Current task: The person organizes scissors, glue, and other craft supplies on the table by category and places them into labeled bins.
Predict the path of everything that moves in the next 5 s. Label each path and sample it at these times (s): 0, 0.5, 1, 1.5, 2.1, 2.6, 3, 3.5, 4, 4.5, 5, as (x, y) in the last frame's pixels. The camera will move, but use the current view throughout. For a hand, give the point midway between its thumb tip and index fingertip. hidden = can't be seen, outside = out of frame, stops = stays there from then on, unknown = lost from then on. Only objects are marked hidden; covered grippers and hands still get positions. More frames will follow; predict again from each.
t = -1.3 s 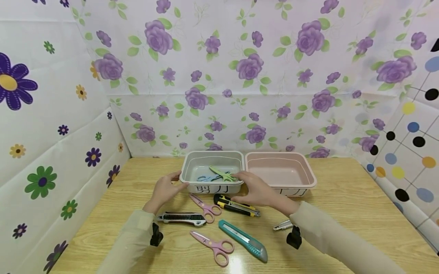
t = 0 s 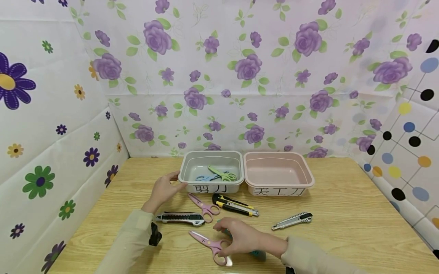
pink scissors: (213, 245) (213, 245) (212, 247) (212, 247) (211, 246) (215, 241) (220, 228) (222, 209) (225, 198) (226, 190) (227, 180)
right hand: (213, 238) (213, 245) (215, 246) (215, 245) (215, 245) (218, 238) (223, 226) (225, 209) (227, 199) (229, 190) (229, 179)

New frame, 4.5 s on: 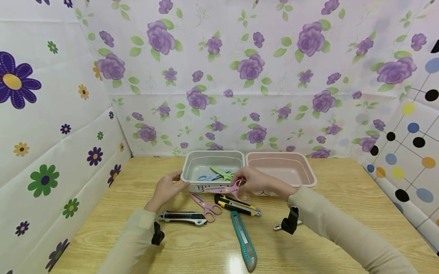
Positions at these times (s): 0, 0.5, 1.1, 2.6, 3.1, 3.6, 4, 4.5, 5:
pink scissors: (228, 190) (230, 179) (227, 173) (219, 176) stops
right hand: (231, 190) (231, 179) (229, 171) (222, 162) (229, 163) (226, 179) (219, 198) (214, 209) (214, 211)

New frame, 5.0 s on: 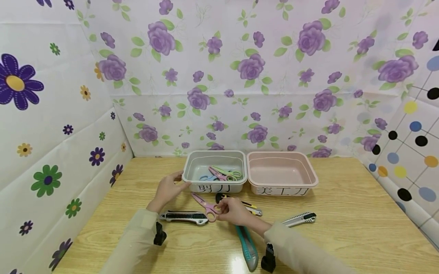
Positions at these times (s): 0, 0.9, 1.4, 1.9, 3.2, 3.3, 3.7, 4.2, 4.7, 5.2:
pink scissors: (208, 207) (207, 207) (208, 207) (208, 208) (219, 199) (219, 197) (220, 191) (222, 181) (224, 174) (224, 169)
right hand: (215, 211) (212, 211) (215, 212) (217, 211) (227, 199) (227, 198) (229, 192) (233, 182) (233, 174) (232, 168)

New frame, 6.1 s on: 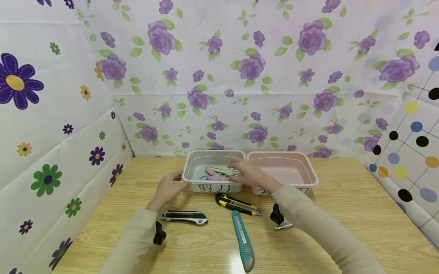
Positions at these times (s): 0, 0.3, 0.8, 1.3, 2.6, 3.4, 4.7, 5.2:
silver utility knife: (286, 225) (286, 225) (286, 225) (286, 225) (294, 220) (289, 216) (289, 205) (291, 192)
right hand: (225, 171) (228, 178) (242, 193) (267, 202) (302, 219) (298, 219) (294, 205) (296, 191)

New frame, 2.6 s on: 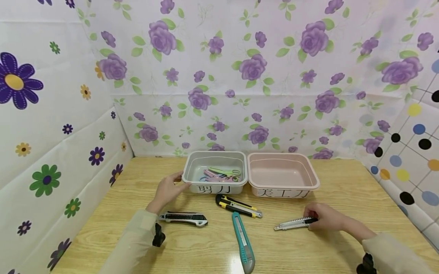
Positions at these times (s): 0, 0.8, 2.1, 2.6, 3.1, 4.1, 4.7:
silver utility knife: (296, 223) (291, 219) (291, 208) (293, 195) (293, 180) (288, 173) (285, 176)
right hand: (303, 221) (299, 221) (295, 207) (298, 193) (300, 178) (292, 169) (288, 172)

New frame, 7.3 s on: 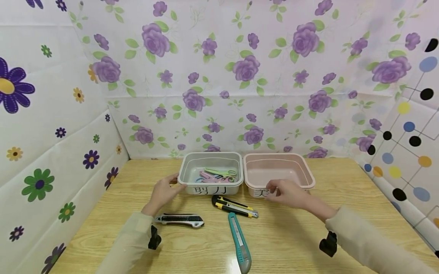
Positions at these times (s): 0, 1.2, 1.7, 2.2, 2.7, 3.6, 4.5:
teal utility knife: (239, 243) (239, 242) (241, 237) (244, 231) (252, 221) (263, 202) (272, 183)
right hand: (261, 194) (236, 240) (242, 238) (246, 233) (256, 222) (267, 204) (273, 183)

